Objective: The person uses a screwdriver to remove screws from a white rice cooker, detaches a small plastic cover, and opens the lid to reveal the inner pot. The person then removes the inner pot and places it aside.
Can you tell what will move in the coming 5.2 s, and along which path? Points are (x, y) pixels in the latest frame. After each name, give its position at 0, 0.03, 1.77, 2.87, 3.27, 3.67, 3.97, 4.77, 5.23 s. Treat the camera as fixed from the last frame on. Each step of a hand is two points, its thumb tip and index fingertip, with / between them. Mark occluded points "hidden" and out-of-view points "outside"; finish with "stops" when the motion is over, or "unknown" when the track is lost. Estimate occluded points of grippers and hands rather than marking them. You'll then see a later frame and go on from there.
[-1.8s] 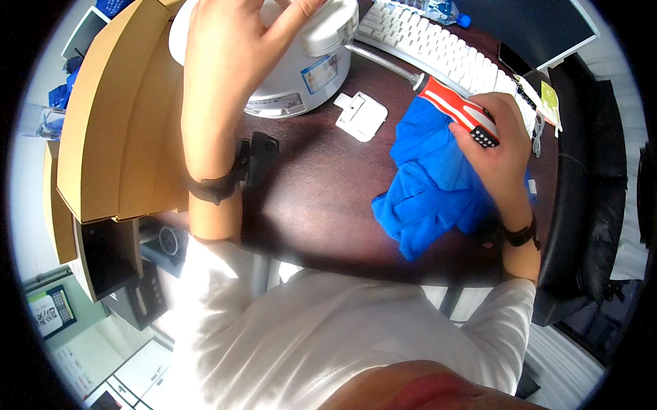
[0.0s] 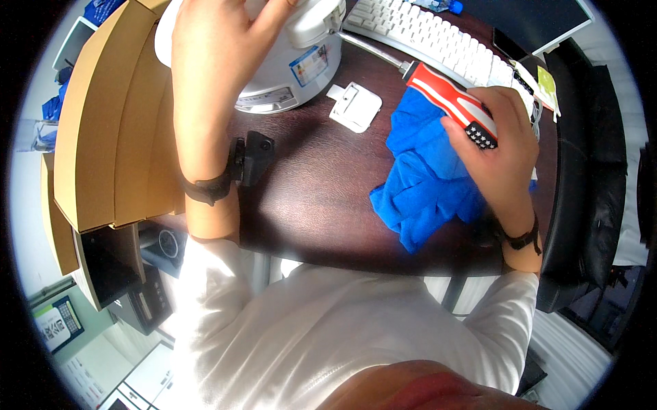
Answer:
flag-patterned screwdriver: (431, 86) (432, 86) (424, 92) (427, 92) (445, 117) (447, 123) hidden hidden hidden
right hand: (448, 119)/(472, 93) (447, 120)/(471, 93) (469, 102)/(446, 109) (445, 127)/(460, 103) (462, 142)/(469, 125) (446, 131)/(453, 110) (349, 39)/(360, 34) (329, 33)/(324, 47) (343, 38)/(331, 45)

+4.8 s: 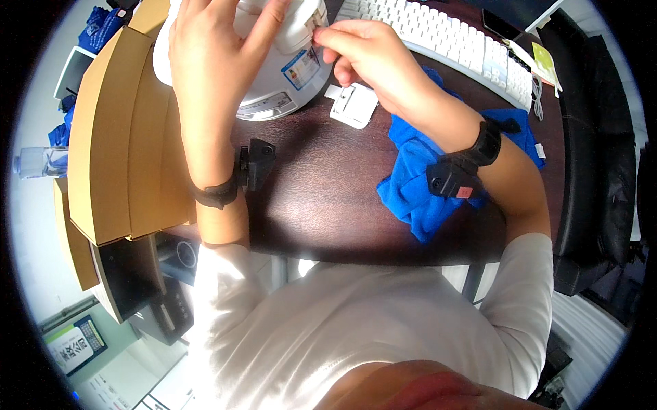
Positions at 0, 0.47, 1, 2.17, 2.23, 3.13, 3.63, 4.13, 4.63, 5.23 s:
small white plastic cover: (353, 106) (353, 106) (353, 106) (362, 91) (361, 91) (370, 93) (371, 95) (358, 85) (365, 72) (367, 71)
tiny metal screw: (313, 37) (321, 39) (399, 56) (369, 88) (368, 88) (374, 85) (375, 89) (356, 79) hidden hidden
left hand: outside outside (349, 102)/(326, 104) (352, 95)/(350, 86) (353, 95)/(352, 86) (362, 102)/(358, 88) (362, 105)/(360, 89) (344, 95)/(340, 81) (338, 104)/(345, 84) (328, 107)/(327, 79)
right hand: (315, 36)/(312, 50) (327, 39)/(318, 47) (410, 54)/(388, 73) (372, 92)/(369, 93) (372, 91)/(370, 92) (375, 85)/(369, 97) (378, 89)/(374, 102) (370, 103)/(385, 68) (361, 89)/(364, 53) (365, 84)/(369, 37)

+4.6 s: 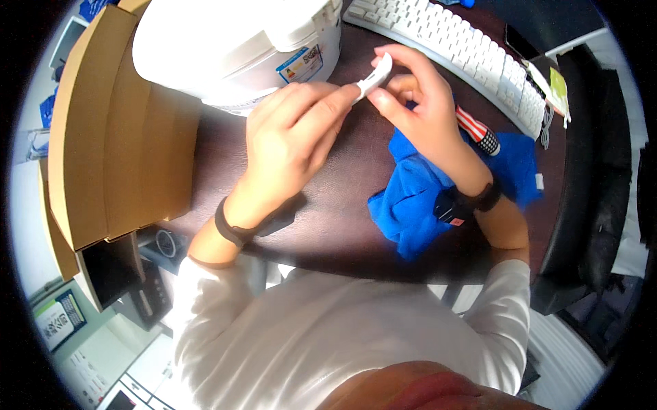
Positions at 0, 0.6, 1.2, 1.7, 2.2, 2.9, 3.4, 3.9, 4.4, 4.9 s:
small white plastic cover: (375, 78) (371, 75) (336, 48) (336, 45) (334, 41) (326, 42) stops
left hand: (339, 112)/(351, 92) (327, 115)/(331, 86) (285, 112)/(293, 72) (277, 114)/(286, 78) (278, 107)/(286, 78) (275, 62)/(238, 13) (307, 57)/(258, 5) (288, 56)/(254, 8) (266, 60)/(245, 17) (299, 60)/(253, 9)
right hand: (367, 97)/(377, 55) (373, 93)/(387, 40) (353, 62)/(350, 2) (352, 53)/outside (354, 45)/(346, 1) (338, 45)/(344, 9) (340, 47)/(345, 14) (343, 48)/(348, 16) (343, 45)/(346, 18) (337, 41)/(338, 20)

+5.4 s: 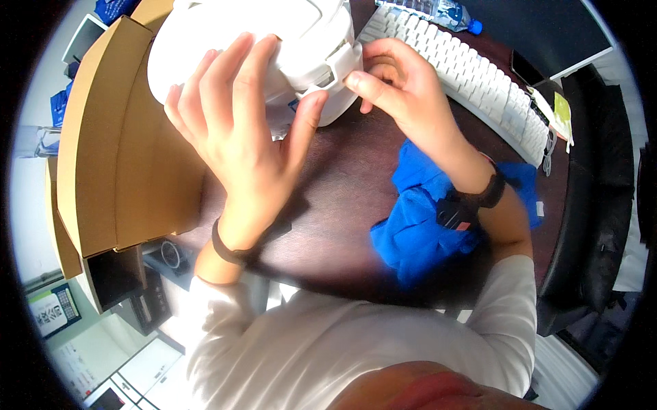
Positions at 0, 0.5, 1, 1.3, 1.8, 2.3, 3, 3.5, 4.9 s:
flag-patterned screwdriver: hidden hidden (475, 150) (475, 150) hidden hidden (466, 148) (453, 139) (450, 144)
small white plastic cover: (340, 75) (337, 72) (338, 71) (337, 61) (340, 60) (338, 61) (325, 71) stops
white rice cooker with hinged lid: (259, 56) (259, 56) (265, 52) (268, 43) (281, 41) (279, 39) (281, 57) (280, 61) (287, 60)
left hand: (313, 92)/(271, 37) (321, 91)/(271, 40) (329, 84)/(272, 41) (329, 78)/(267, 42) (323, 80)/(268, 40) (326, 81)/(269, 39) (326, 78)/(272, 38) (322, 77)/(265, 37) (320, 81)/(262, 40)
right hand: (347, 77)/(355, 58) (343, 76)/(353, 55) (335, 75)/(349, 53) (331, 74)/(345, 51) (331, 74)/(344, 47) (333, 72)/(346, 47) (479, 176)/(493, 156) (458, 166)/(478, 137) (445, 167)/(466, 137)

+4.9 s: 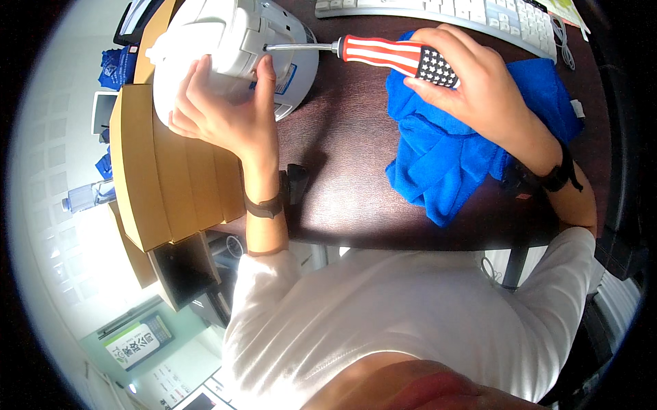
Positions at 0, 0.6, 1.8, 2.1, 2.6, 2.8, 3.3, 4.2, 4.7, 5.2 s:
flag-patterned screwdriver: (375, 52) (375, 61) (433, 32) (432, 33) (431, 34) (425, 31) (399, 32) stops
small white plastic cover: (269, 49) (269, 49) (269, 49) (269, 49) (269, 49) (269, 49) (273, 38) (344, 128) stops
white rice cooker with hinged lid: (236, 59) (236, 63) (243, 54) (236, 57) (235, 70) (227, 77) (231, 79) (228, 74) stops
left hand: (271, 60)/(207, 58) (272, 59)/(209, 58) (272, 60)/(205, 57) (230, 72)/(201, 65) (213, 10)/(199, 23) outside/(188, 23) outside/(186, 32) (217, 9)/(194, 33) (208, 6)/(199, 30) (211, 10)/(200, 29)
right hand: (413, 80)/(417, 42) (430, 78)/(425, 53) (463, 36)/(456, 37) (455, 48)/(462, 36) (455, 51)/(463, 31) (443, 57)/(458, 19) (269, 80)/outside (282, 100)/(298, 22) (244, 84)/(268, 8) (249, 85)/(270, 11)

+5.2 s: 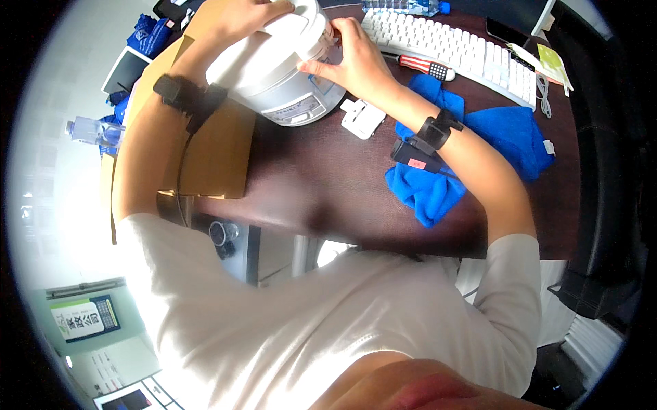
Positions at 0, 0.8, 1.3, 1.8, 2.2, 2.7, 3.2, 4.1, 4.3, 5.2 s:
white rice cooker with hinged lid: (279, 64) (276, 71) (271, 85) (268, 91) (260, 96) (257, 92) (268, 84) (286, 78) (282, 78) (276, 80)
left hand: (287, 9)/(267, 21) (205, 61)/(195, 60) (265, 104)/(221, 78) (283, 119)/(228, 77) (283, 117)/(220, 77) (175, 64)/(213, 26) (208, 18)/(241, 6) (317, 93)/(295, 73) (329, 108)/(301, 83) (332, 110)/(308, 109)
right hand: (299, 75)/(330, 28) (245, 32)/(258, 16) (219, 71)/(260, 54) (224, 63)/(260, 58) (211, 17)/(245, 28) outside outside outside outside outside

